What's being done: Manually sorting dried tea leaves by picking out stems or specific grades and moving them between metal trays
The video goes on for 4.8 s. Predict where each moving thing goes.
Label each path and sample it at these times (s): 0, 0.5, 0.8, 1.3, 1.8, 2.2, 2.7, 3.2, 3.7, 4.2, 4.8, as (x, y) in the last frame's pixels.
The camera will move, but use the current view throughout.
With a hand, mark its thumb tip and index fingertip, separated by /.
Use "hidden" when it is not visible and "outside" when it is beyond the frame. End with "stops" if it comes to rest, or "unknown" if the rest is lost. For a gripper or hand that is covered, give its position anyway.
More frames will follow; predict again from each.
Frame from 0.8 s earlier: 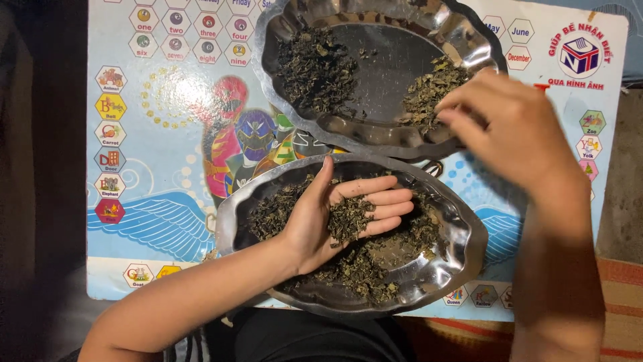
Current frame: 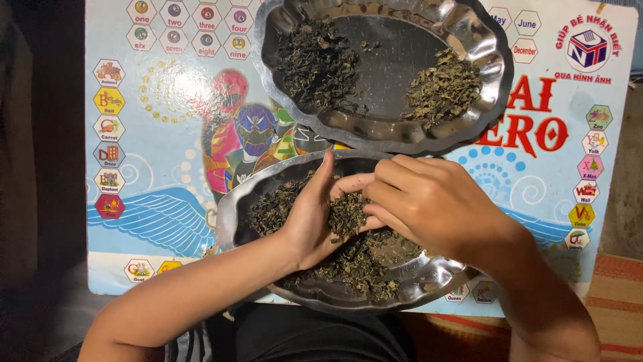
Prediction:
handful of dried tea leaves: (348, 214) (348, 213) (346, 212) (347, 212) (342, 218) (342, 214) (342, 209) (344, 209) (340, 206) (324, 199) (335, 202)
left hand: (329, 152)/(389, 178) (330, 152)/(394, 179) (326, 150)/(396, 176) (327, 148)/(398, 175) (320, 149)/(379, 189) (321, 148)/(379, 188) (321, 147)/(378, 184) (317, 146)/(395, 170) (310, 143)/(388, 162) (300, 143)/(381, 154) (300, 141)/(366, 166)
right hand: (364, 203)/(380, 201) (376, 192)/(372, 190) (381, 129)/(380, 134) (346, 50)/(352, 61) (349, 203)/(335, 193) (343, 192)/(341, 187) (349, 180)/(347, 183) (354, 84)/(358, 91) (355, 142)/(350, 139) (329, 219)/(349, 231) (327, 163)/(332, 159)

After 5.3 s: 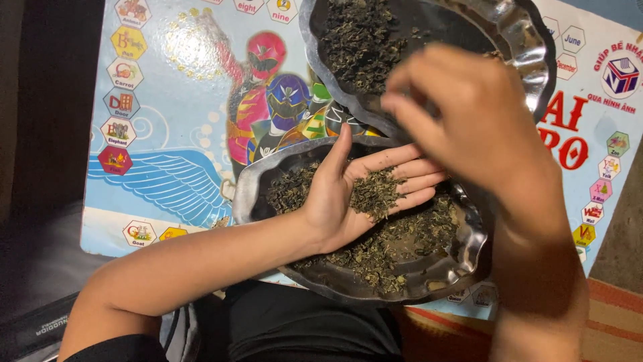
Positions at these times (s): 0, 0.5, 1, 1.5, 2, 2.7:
left hand: (347, 125)/(425, 152) (334, 122)/(421, 141) (338, 121)/(423, 145) stops
right hand: (388, 98)/(399, 96) (374, 206)/(397, 222) (459, 154)/(450, 157) (506, 116)/(504, 118) (386, 212)/(412, 221) (516, 92)/(516, 95)

